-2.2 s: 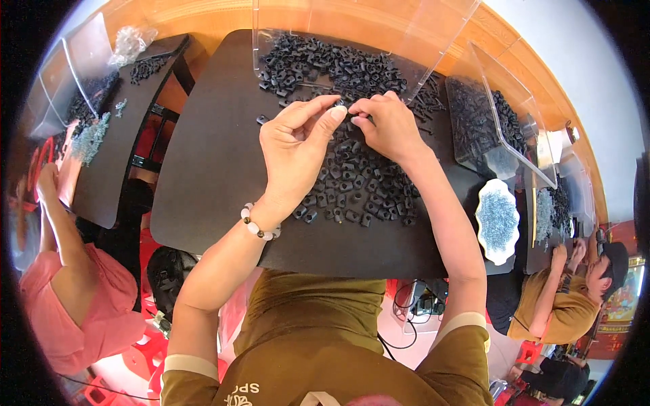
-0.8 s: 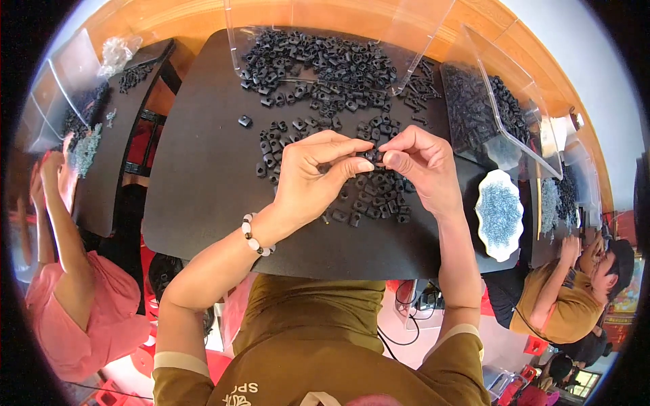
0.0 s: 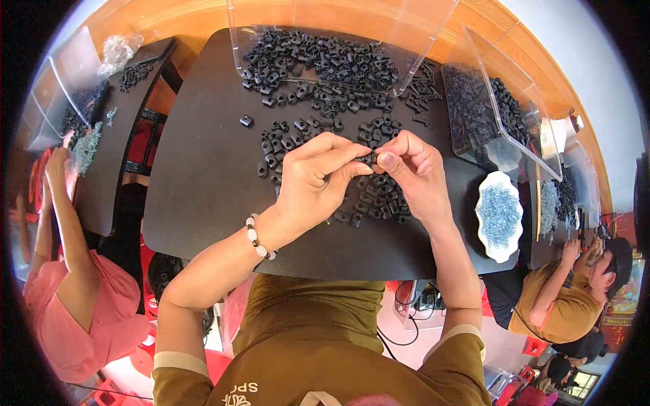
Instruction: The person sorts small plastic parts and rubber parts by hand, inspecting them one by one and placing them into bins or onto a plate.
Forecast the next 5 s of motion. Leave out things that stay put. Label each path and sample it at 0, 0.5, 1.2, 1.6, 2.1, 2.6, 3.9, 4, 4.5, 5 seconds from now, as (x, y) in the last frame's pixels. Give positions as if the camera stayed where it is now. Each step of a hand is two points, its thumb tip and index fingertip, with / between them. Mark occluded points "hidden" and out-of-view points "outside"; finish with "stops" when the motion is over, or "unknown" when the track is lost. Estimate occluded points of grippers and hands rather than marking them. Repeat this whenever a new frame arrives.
left hand: (361, 166)/(369, 150) (351, 170)/(365, 155) (360, 169)/(367, 155) (354, 166)/(368, 150) (366, 170)/(373, 148) (364, 175)/(377, 155) (329, 124)/(339, 122) (329, 124)/(338, 124) (339, 127)/(345, 125) (349, 140)/(354, 132)
right hand: (377, 156)/(381, 162) (372, 161)/(381, 170) (377, 159)/(381, 166) (372, 157)/(375, 164) (397, 145)/(359, 150) (385, 156)/(352, 159) (497, 113)/(501, 108) (443, 119)/(446, 110) (372, 153)/(370, 144) (375, 157)/(376, 150)

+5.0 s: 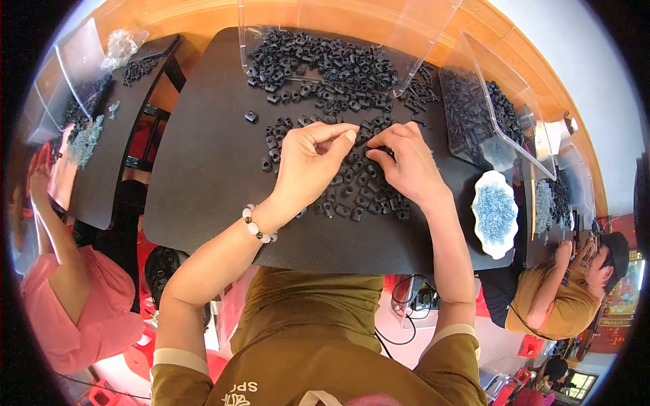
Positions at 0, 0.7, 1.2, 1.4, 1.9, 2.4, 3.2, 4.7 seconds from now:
small black plastic plunger: hidden (371, 150) (344, 117) (343, 115) (363, 133) (366, 150) (374, 150) (369, 158)
left hand: (351, 137)/(356, 130) (364, 159)/(370, 138) (345, 128)/(344, 114) (341, 124)/(341, 112) (355, 143)/(357, 130) (365, 159)/(365, 148) (369, 154)/(373, 148) (367, 164)/(373, 148)
right hand: (375, 155)/(376, 148) (373, 150)/(374, 145) (368, 142)/(364, 130) (362, 145)/(358, 136) (420, 127)/(419, 124) (415, 147)/(419, 147) (398, 134)/(392, 133) (380, 149)/(383, 147)

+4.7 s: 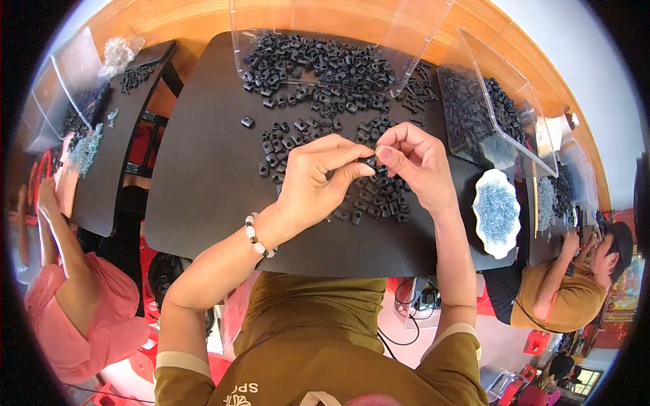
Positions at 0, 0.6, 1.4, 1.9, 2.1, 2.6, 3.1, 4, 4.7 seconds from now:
black plastic cord lock housing: (377, 159) (372, 154) (376, 154) (372, 165) (370, 172) (370, 152) (372, 165) hidden hidden
left hand: (365, 167)/(370, 151) (365, 163)/(369, 145) (364, 162)/(369, 145) (347, 169)/(369, 155) (348, 173)/(370, 159) (363, 164)/(368, 145) (357, 170)/(373, 148) (344, 152)/(361, 136) (358, 158)/(366, 147)
right hand: (377, 152)/(380, 149) (388, 143)/(379, 142) (390, 150)/(382, 148) (378, 157)/(386, 168) (373, 163)/(383, 174) (398, 139)/(375, 151) (383, 151)/(349, 158) (500, 107)/(507, 101) (405, 157)/(400, 144)

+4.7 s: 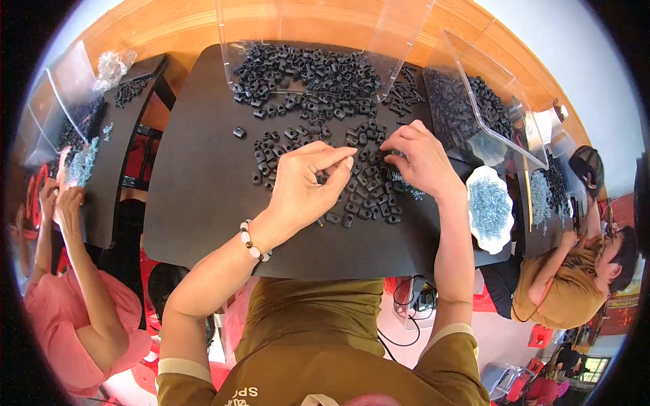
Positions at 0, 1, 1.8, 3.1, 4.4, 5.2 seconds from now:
small black plastic plunger: hidden (352, 159) (359, 159) (332, 127) (308, 103) (294, 94)
small metal spring: hidden hidden (366, 154) (335, 123) (309, 100) (294, 91)
left hand: (346, 163)/(353, 152) (350, 169)/(351, 154) (352, 160)/(361, 154) (325, 132)/(332, 124) (308, 113)/(308, 103) (298, 104)/(296, 96)
right hand: (393, 160)/(387, 147) (396, 154)/(404, 152) (377, 150)/(370, 146) (395, 130)/(394, 126) (349, 140)/(352, 135) (405, 90)/(410, 89)

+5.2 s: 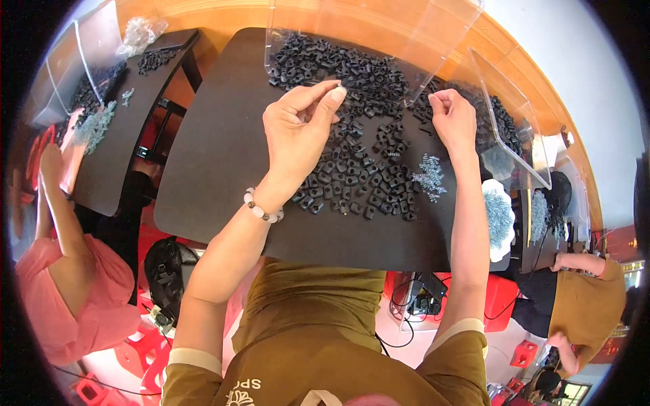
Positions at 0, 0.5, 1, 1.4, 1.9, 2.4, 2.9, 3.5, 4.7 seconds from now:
small black plastic plunger: (340, 85) (340, 83) (335, 79) (338, 82) (342, 85) (345, 88) (356, 100) (375, 128) hidden
small metal spring: (340, 82) (340, 80) (335, 76) (338, 79) (341, 82) (346, 85) (357, 98) (378, 127) hidden
black plastic cord lock housing: hidden hidden hidden hidden hidden hidden hidden (395, 143) (389, 169)
left hand: (343, 95)/(341, 87) (341, 92)/(338, 84) (336, 88)/(333, 80) (340, 90)/(338, 82) (343, 94)/(339, 85) (348, 97)/(344, 90) (356, 108)/(353, 96) (376, 139)/(377, 124) (375, 173)/(390, 160)
right hand: (432, 100)/(436, 100) (355, 161)/(353, 148) (369, 140)/(367, 132) (366, 147)/(363, 137) (350, 145)/(348, 138) (371, 146)/(369, 141) (365, 158)/(367, 153) (396, 143)/(394, 142) (394, 165)/(398, 173)

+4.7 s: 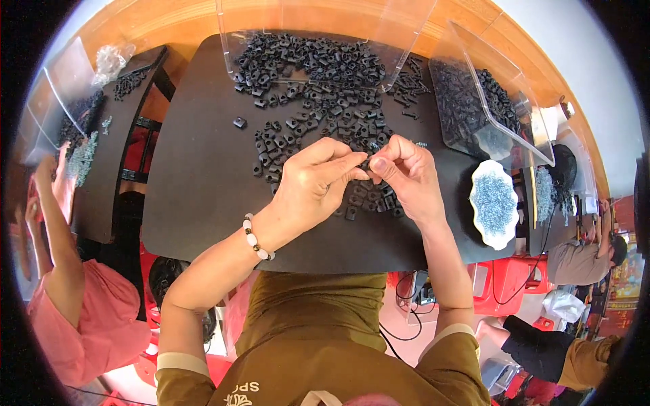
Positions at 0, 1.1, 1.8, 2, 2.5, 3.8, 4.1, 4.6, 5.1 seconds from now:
black plastic cord lock housing: (366, 164) (351, 156) (357, 150) (361, 151) (368, 158) hidden hidden hidden hidden
small black plastic plunger: hidden hidden hidden hidden hidden hidden (368, 150) (361, 150) (355, 140)
left hand: (352, 170)/(365, 154) (348, 163)/(356, 143) (352, 161)/(357, 141) (358, 168)/(359, 144) (365, 176)/(364, 150) (349, 145)/(347, 141) (363, 167)/(363, 142) (357, 161)/(358, 142) (354, 152)/(348, 136)
right hand: (371, 159)/(377, 167) (359, 151)/(335, 152) (391, 132)/(348, 144) (402, 129)/(361, 145) (385, 143)/(368, 157) (384, 162)/(388, 152) (375, 152)/(374, 144) (369, 151)/(365, 147) (376, 145)/(379, 139)

